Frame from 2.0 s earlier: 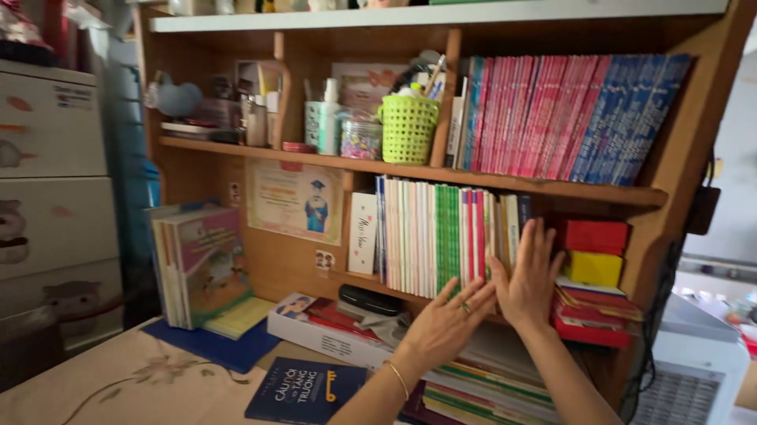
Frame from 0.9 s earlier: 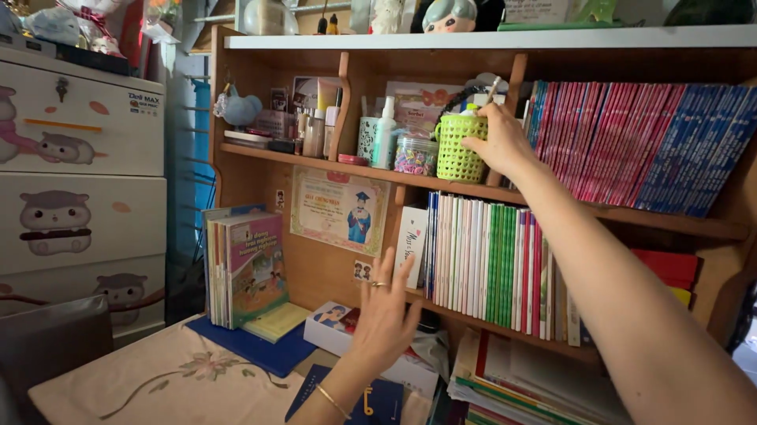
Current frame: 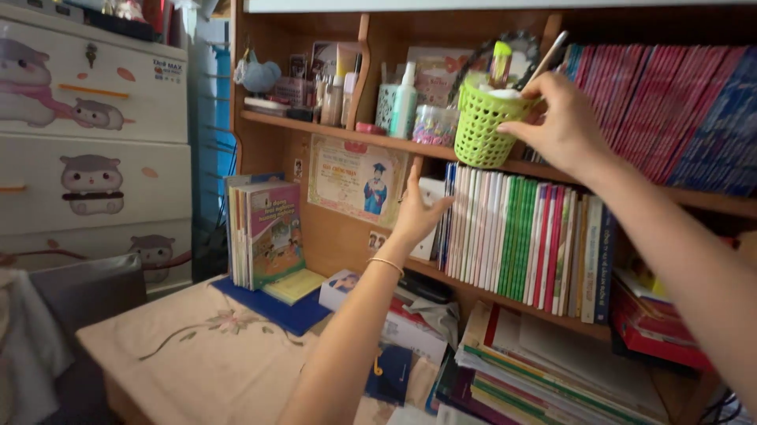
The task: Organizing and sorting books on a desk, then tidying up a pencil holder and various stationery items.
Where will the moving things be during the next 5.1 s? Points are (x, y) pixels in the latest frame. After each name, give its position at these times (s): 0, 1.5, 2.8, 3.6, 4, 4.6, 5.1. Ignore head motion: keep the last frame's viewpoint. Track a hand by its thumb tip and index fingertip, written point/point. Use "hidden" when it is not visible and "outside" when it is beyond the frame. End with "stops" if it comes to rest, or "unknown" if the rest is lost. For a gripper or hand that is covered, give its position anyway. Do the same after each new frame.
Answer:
green perforated pencil basket: (486, 125) (268, 371) (275, 377) stops
dark blue book with gold key: (389, 373) (389, 373) (389, 373) (389, 373) (389, 373) (389, 373) (355, 362)
black braided headband: (497, 50) hidden (368, 414) (421, 370) (422, 378) (423, 392) (423, 392)
small iridescent plastic pouch: hidden (348, 362) (348, 362) (348, 362) (348, 362) (359, 379) (343, 368)
folded white tissue: hidden (300, 374) (334, 378) outside stops
wooden pencil and blue pen: (545, 61) (302, 336) (308, 342) stops
brown tube with neon yellow cap: (500, 64) (260, 335) (268, 343) stops
left hand: (452, 200)/(413, 159) (290, 397)/(243, 368) (320, 376)/(329, 370) (360, 393)/(355, 390) (369, 411)/(366, 406) (353, 382)/(340, 363) (365, 390)/(356, 363)
right hand: (500, 132)/(526, 106) (396, 325)/(397, 327) (349, 371)/(343, 365) (448, 392)/(441, 384) (415, 394)/(407, 388) outside (358, 338)/(361, 324)

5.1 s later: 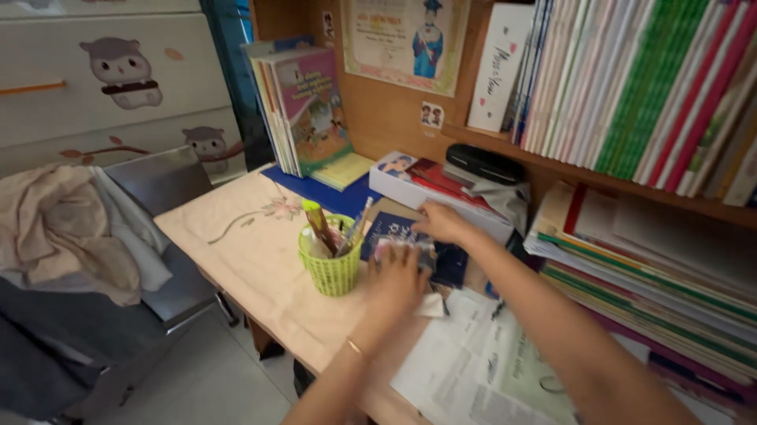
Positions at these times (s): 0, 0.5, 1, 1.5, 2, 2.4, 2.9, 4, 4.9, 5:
green perforated pencil basket: (331, 260) (331, 260) (331, 260) (331, 260) (331, 260) (331, 260) (331, 260) (331, 260) (332, 262) (348, 266)
dark blue book with gold key: (414, 246) (424, 247) (493, 162) outside outside outside outside outside hidden hidden
small iridescent plastic pouch: (402, 251) (399, 250) (395, 266) stops
wooden pencil and blue pen: (360, 221) (360, 221) (360, 221) (360, 221) (360, 221) (360, 221) (360, 221) (360, 221) (347, 239) (367, 239)
brown tube with neon yellow cap: (318, 224) (318, 224) (318, 224) (318, 224) (318, 224) (318, 224) (318, 224) (318, 224) (316, 233) (326, 240)
left hand: (427, 272)/(416, 246) (420, 282)/(409, 247) (477, 211)/(455, 185) outside outside (753, 211)/outside (631, 213)/(704, 158) (651, 194)/(740, 167) (348, 288)/(288, 245) (365, 295)/(306, 252)
right hand: (416, 223)/(418, 209) (410, 234)/(420, 229) (527, 150)/(534, 145) outside outside outside outside outside (363, 257)/(370, 227) (363, 258)/(365, 233)

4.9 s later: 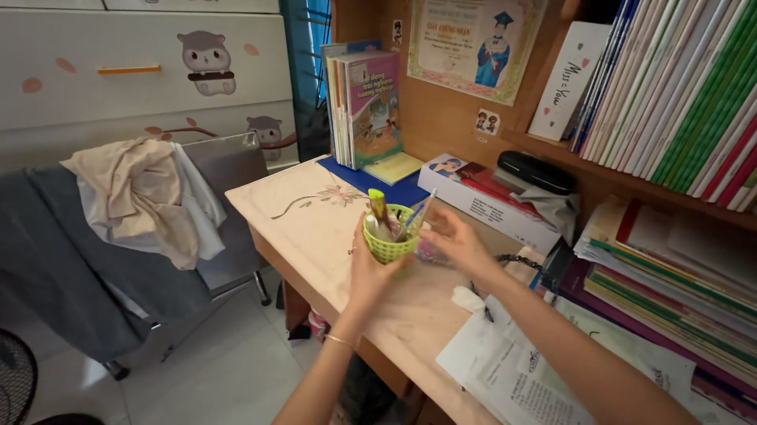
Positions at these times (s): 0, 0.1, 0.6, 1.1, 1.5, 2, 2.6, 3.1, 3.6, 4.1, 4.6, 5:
green perforated pencil basket: (390, 237) (404, 243) (439, 261) (438, 259) (445, 263) (413, 237) (377, 186) (360, 199) (389, 198) (384, 187) (344, 202) (333, 212)
wooden pencil and blue pen: (416, 214) (431, 217) (489, 209) (524, 268) (521, 283) (502, 293) (495, 304) stops
white cable: hidden hidden hidden hidden (429, 258) (420, 243) (412, 229) (412, 229) (416, 236) (437, 256) (437, 256) (440, 249)
brown tube with neon yellow cap: (380, 209) (387, 217) (420, 231) (421, 229) (428, 274) (435, 263) hidden hidden hidden (432, 241) stops
left hand: (413, 256)/(361, 214) (426, 265)/(377, 221) (450, 282)/(412, 235) (452, 290)/(417, 228) (452, 292)/(429, 232) (402, 250)/(425, 216) (361, 194)/(400, 174) (355, 217)/(343, 173) (385, 219)/(370, 172) (406, 220)/(373, 177) (376, 220)/(322, 199) (356, 228)/(302, 204)
right hand: (425, 232)/(431, 209) (426, 233)/(427, 213) (499, 182)/(489, 183) (523, 240)/(512, 245) (499, 255)/(497, 241) (480, 230)/(473, 222) (430, 265)/(436, 233) (435, 252)/(433, 234) (417, 233)/(418, 240) (459, 225)/(466, 213) (451, 272)/(449, 247) (468, 227)/(467, 226)

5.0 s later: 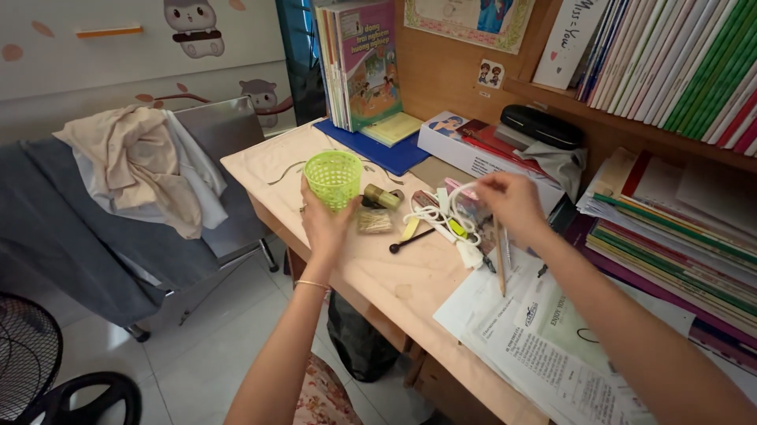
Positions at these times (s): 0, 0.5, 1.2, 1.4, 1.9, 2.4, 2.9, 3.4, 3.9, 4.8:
green perforated pencil basket: (334, 181) (337, 183) (337, 183) (337, 183) (347, 180) (407, 238) (421, 233) (350, 194) (329, 185) (329, 185)
white cable: (445, 215) (447, 217) (480, 175) (480, 175) (480, 175) (480, 175) (480, 175) (480, 175) (448, 209) (417, 196)
small black round-tipped stick: (410, 241) (419, 237) (427, 209) (428, 199) (438, 167) (460, 265) (412, 215) hidden hidden hidden
white pen: (442, 229) (442, 229) (442, 229) (442, 229) (442, 229) (442, 229) (442, 229) (442, 229) (437, 222) (429, 183)
clear toothpick box: (375, 221) (375, 221) (375, 221) (375, 221) (375, 221) (375, 221) (375, 221) (375, 221) (375, 221) (332, 145)
left hand: (358, 197)/(301, 173) (410, 248)/(402, 237) (421, 231)/(422, 218) (401, 217)/(404, 209) (361, 206)/(314, 171) (413, 260)/(368, 218) (430, 265)/(382, 217) (374, 219)/(322, 195) (357, 209)/(295, 185) (335, 153)/(330, 126)
right hand: (473, 192)/(472, 191) (487, 205)/(485, 198) (447, 202)/(439, 202) (455, 201)/(448, 194) (471, 175)/(462, 170) (485, 273)/(479, 263) (436, 208)/(434, 199) (437, 181)/(429, 167) (437, 230)/(443, 224) (434, 190)/(424, 187)

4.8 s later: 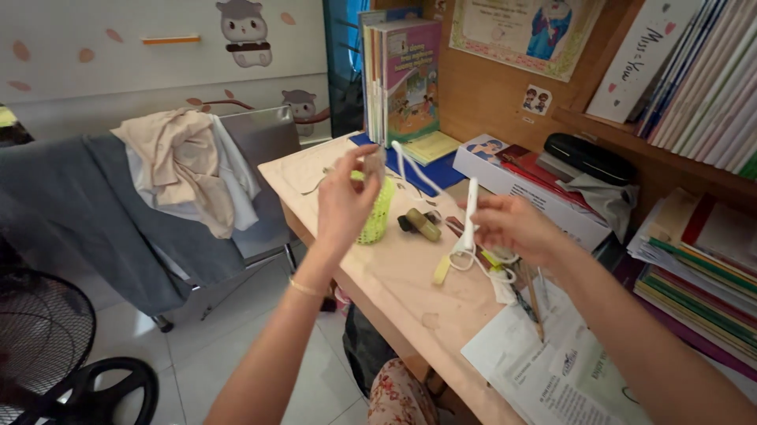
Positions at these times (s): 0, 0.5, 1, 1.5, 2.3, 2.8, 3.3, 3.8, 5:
green perforated pencil basket: (371, 210) (371, 210) (371, 210) (371, 210) (371, 210) (371, 210) (371, 210) (371, 210) (490, 238)
wooden pencil and blue pen: (535, 302) (535, 302) (535, 302) (535, 302) (535, 302) (535, 302) (535, 302) (535, 302) (593, 155)
white cable: (455, 224) (426, 240) (434, 248) (460, 211) (485, 150) (393, 80) (362, 184) (428, 195) (494, 243)
white pen: (471, 214) (380, 167) hidden hidden hidden hidden hidden hidden hidden
clear toothpick box: (373, 165) (349, 172) (353, 194) (353, 194) (353, 194) (353, 194) hidden hidden hidden
left hand: (376, 174)/(373, 147) (348, 179)/(342, 163) (370, 199)/(321, 168) (474, 209)/(449, 174) (473, 139)/(477, 139) (377, 134)/(378, 135) (367, 193)/(346, 153) (437, 217)/(410, 153) (500, 277)/(465, 183)
right hand: (472, 219)/(462, 214) (380, 173)/(385, 157) (439, 232)/(445, 212) (461, 193)/(459, 195) (487, 169)/(479, 167) (410, 86)/(402, 89) (378, 178)/(373, 168) (514, 179)/(505, 176) (586, 138)/(594, 142)

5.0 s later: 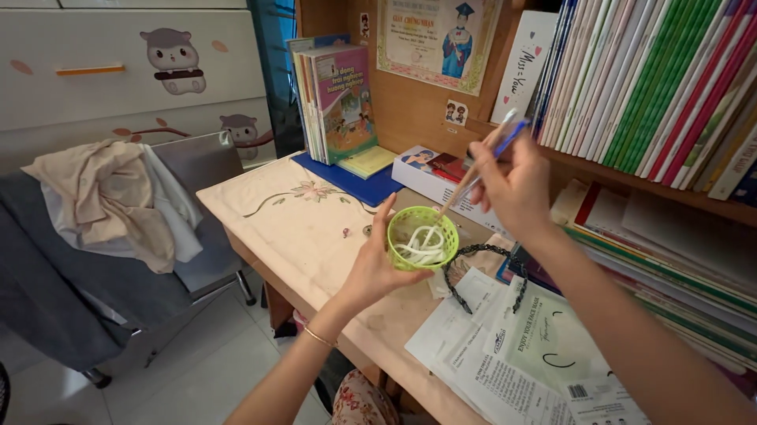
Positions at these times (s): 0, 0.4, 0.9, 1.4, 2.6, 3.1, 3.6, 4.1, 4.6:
green perforated pencil basket: (422, 241) (429, 246) (426, 256) (347, 239) (380, 243) (383, 244) (375, 241) (366, 234) (367, 231)
small iridescent plastic pouch: (429, 226) (429, 226) (429, 226) (429, 226) (429, 226) (429, 226) (429, 226) (443, 219) (436, 182)
wooden pencil and blue pen: (485, 159) (441, 202) (421, 217) (335, 203) (372, 206) (372, 208) (365, 206) (354, 201) (353, 198)
white cable: (422, 246) (431, 254) (431, 255) (354, 233) (384, 240) (384, 242) (380, 237) (373, 231) (372, 229)
pink pen: hidden hidden (443, 212) (443, 217) (421, 201) (401, 218) (391, 205) (381, 200) (379, 198)
left hand: (431, 276)/(391, 193) (439, 282)/(396, 198) (436, 280)/(395, 202) (362, 249)/(313, 196) (390, 267)/(366, 221) (392, 268)/(366, 224) (389, 260)/(354, 220) (384, 253)/(341, 212) (381, 252)/(341, 213)
right hand: (479, 146)/(487, 148) (432, 196)/(447, 192) (445, 213)/(447, 211) (456, 225)/(458, 216) (427, 191)/(428, 189) (400, 202)/(405, 204) (437, 182)/(435, 191) (453, 231)/(456, 222) (449, 172)/(447, 171)

